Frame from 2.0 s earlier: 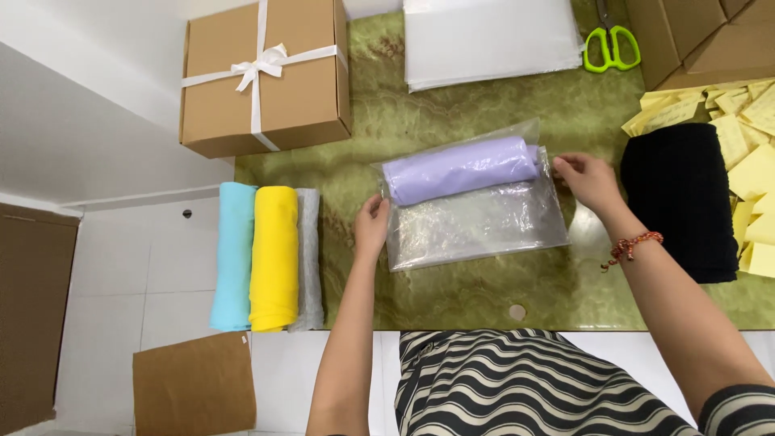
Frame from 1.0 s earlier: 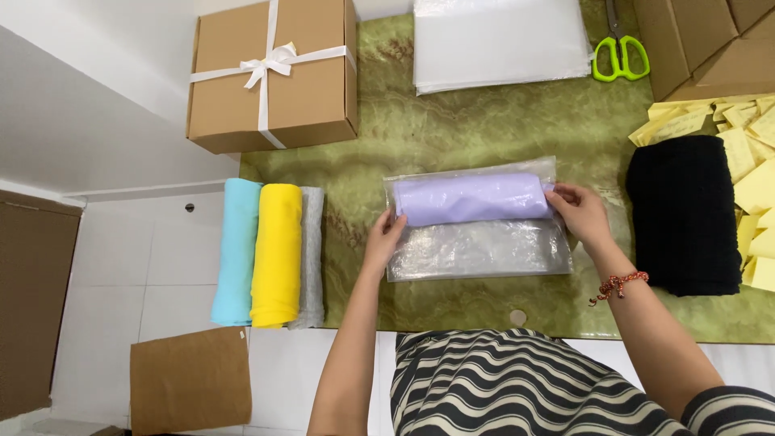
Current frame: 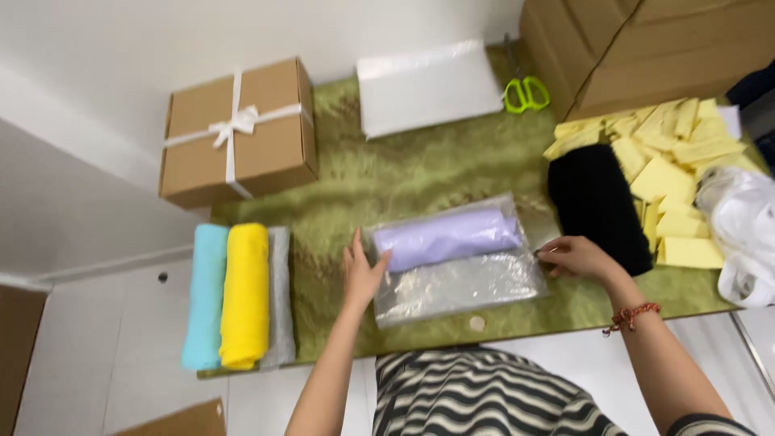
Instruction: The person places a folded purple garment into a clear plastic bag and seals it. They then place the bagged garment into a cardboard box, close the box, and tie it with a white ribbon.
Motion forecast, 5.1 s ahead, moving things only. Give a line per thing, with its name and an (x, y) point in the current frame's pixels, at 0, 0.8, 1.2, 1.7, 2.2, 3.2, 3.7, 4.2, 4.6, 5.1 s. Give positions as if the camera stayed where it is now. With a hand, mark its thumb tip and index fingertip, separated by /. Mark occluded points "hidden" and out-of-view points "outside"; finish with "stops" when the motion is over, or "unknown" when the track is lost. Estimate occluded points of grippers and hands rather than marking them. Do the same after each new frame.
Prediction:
plain brown cardboard box: hidden hidden hidden hidden hidden (431, 45) (421, 125) (420, 138) (423, 146) (418, 121)
left hand: (389, 254)/(359, 229) outside outside unknown
right hand: (539, 257)/(541, 253) outside outside unknown

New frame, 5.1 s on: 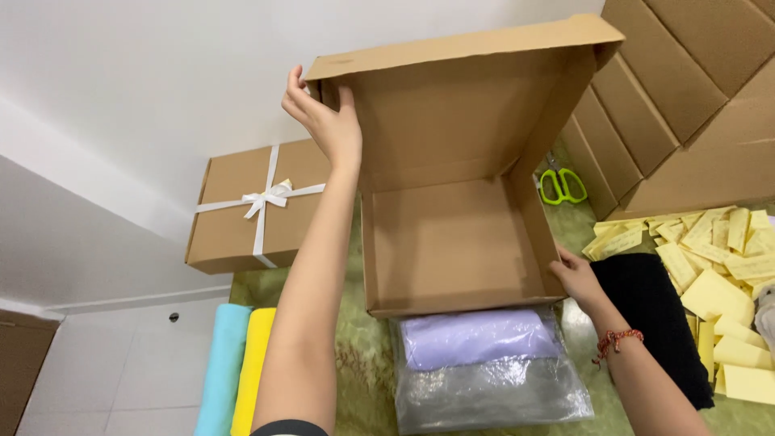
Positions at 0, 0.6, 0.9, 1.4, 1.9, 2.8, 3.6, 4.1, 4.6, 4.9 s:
purple garment in clear plastic bag: (486, 362) (486, 362) (486, 362) (486, 368) (487, 391) (462, 238) (459, 256) (459, 256) (459, 256) hidden
plain brown cardboard box: (458, 218) (454, 235) (457, 233) (457, 233) (457, 233) (457, 233) (457, 233) (458, 233) (465, 243) (463, 239)
left hand: (341, 95)/(299, 67) (374, 164)/(337, 135) (349, 257)/(328, 246) (418, 344)/(389, 340) (412, 382)/(396, 368) (407, 235)/(393, 233) (403, 271)/(399, 253) (373, 310)/(369, 284) (363, 285)/(308, 257) (363, 306)/(353, 268)
right hand: (550, 265)/(542, 242) (548, 277)/(550, 256) (557, 270)/(574, 259) (542, 335)/(560, 325) (552, 370)/(557, 358) (508, 206)/(517, 195) (518, 112)/(526, 98) (525, 169)/(536, 154) (552, 240)/(557, 227) (579, 282)/(578, 279)

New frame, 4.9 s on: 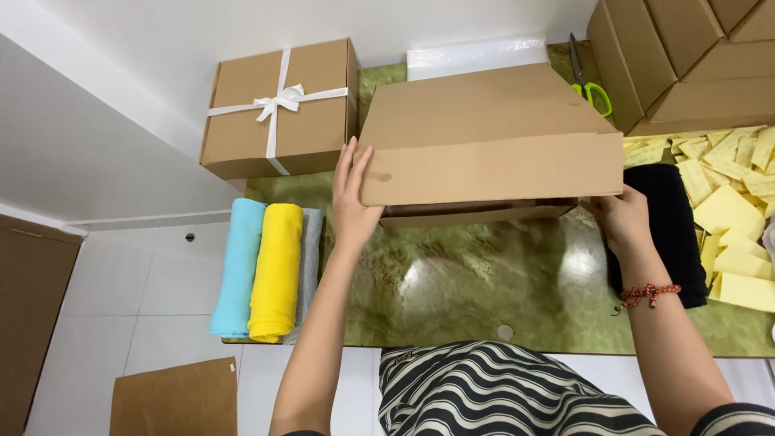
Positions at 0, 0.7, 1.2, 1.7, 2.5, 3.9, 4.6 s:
plain brown cardboard box: (478, 145) (469, 154) (469, 153) (469, 147) (475, 145) (475, 163) (475, 164)
left hand: (378, 192)/(371, 149) (399, 250)/(388, 222) (368, 192)/(349, 187) (370, 182)/(368, 175) (264, 136)/(314, 147) (340, 160)/(310, 139) (329, 173)/(315, 142)
right hand: (590, 188)/(590, 185) (587, 197)/(578, 196) (563, 162)/(564, 166) (574, 155)/(565, 157) (652, 108)/(621, 85) (615, 139)/(629, 77) (619, 134)/(626, 82)

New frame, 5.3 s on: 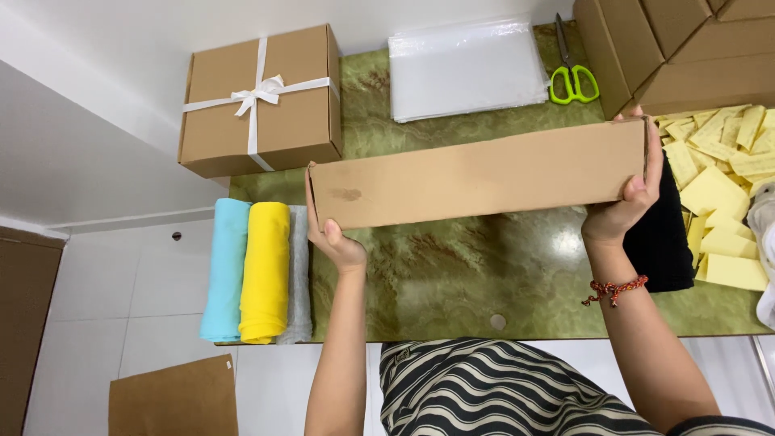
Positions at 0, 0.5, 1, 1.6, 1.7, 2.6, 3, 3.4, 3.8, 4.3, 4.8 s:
plain brown cardboard box: (480, 176) (460, 188) (460, 194) (466, 244) (465, 246) (472, 247) stops
white satin ribbon: hidden hidden hidden hidden hidden hidden hidden outside outside outside (627, 295)
left hand: (326, 221)/(309, 179) (385, 259)/(362, 254) (385, 263)/(362, 257) (378, 312)/(360, 298) (379, 314)/(360, 301) (719, 319)/(737, 315) outside outside outside outside (684, 391)/(682, 340)
right hand: (636, 177)/(647, 123) (556, 232)/(573, 221) (554, 238)/(570, 230) (569, 313)/(576, 313) (570, 316)/(582, 317) outside/(771, 346) outside outside outside outside/(766, 289) (639, 318)/(658, 312)

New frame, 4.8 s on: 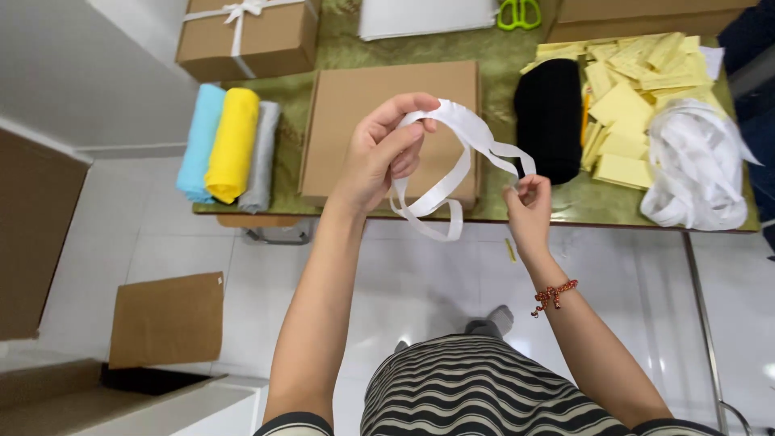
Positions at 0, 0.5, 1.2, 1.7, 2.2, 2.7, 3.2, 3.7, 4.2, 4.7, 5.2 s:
white satin ribbon: (458, 127) (271, 274) (280, 273) (329, 253) (242, 264) (212, 290) (292, 265) (285, 299) (291, 273) (292, 285) (326, 270)
left hand: (420, 125)/(430, 99) (235, 299)/(250, 275) (266, 329)/(275, 328) (231, 325)/(246, 312) (205, 265)/(212, 229) (97, 294)/(94, 271) (208, 298)/(218, 297) (284, 277)/(290, 258) (262, 282)/(264, 280) (263, 313)/(294, 303) (254, 296)/(258, 304)
right hand: (507, 188)/(522, 182) (299, 271)/(281, 233) (304, 225)/(292, 224) (410, 213)/(410, 201) (268, 268)/(267, 283) (326, 288)/(338, 297) (346, 238)/(354, 239) (283, 292)/(286, 281) (322, 259)/(328, 254) (299, 280)/(311, 285) (392, 242)/(400, 245)

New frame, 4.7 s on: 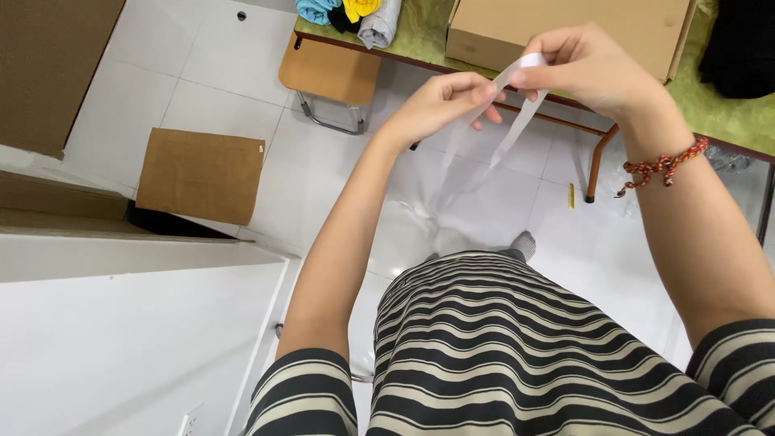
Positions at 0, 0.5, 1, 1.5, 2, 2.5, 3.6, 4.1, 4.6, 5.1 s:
plain brown cardboard box: (569, 22) (569, 22) (569, 22) (569, 22) (569, 22) (569, 22) (569, 22) (569, 22) outside outside
white satin ribbon: (515, 75) (527, 86) (615, 37) outside outside outside (570, 0) outside (570, 3) (566, 11)
left hand: (493, 88)/(505, 100) (450, 86)/(442, 101) (478, 12)/(467, 26) outside outside outside outside outside outside outside
right hand: (511, 79)/(523, 88) (606, 77)/(611, 85) (774, 41)/outside outside (745, 11)/(730, 28) (701, 26)/(695, 31) (665, 49)/(663, 68) (706, 11)/(699, 23) (678, 35)/(670, 41) (669, 50)/(664, 53)

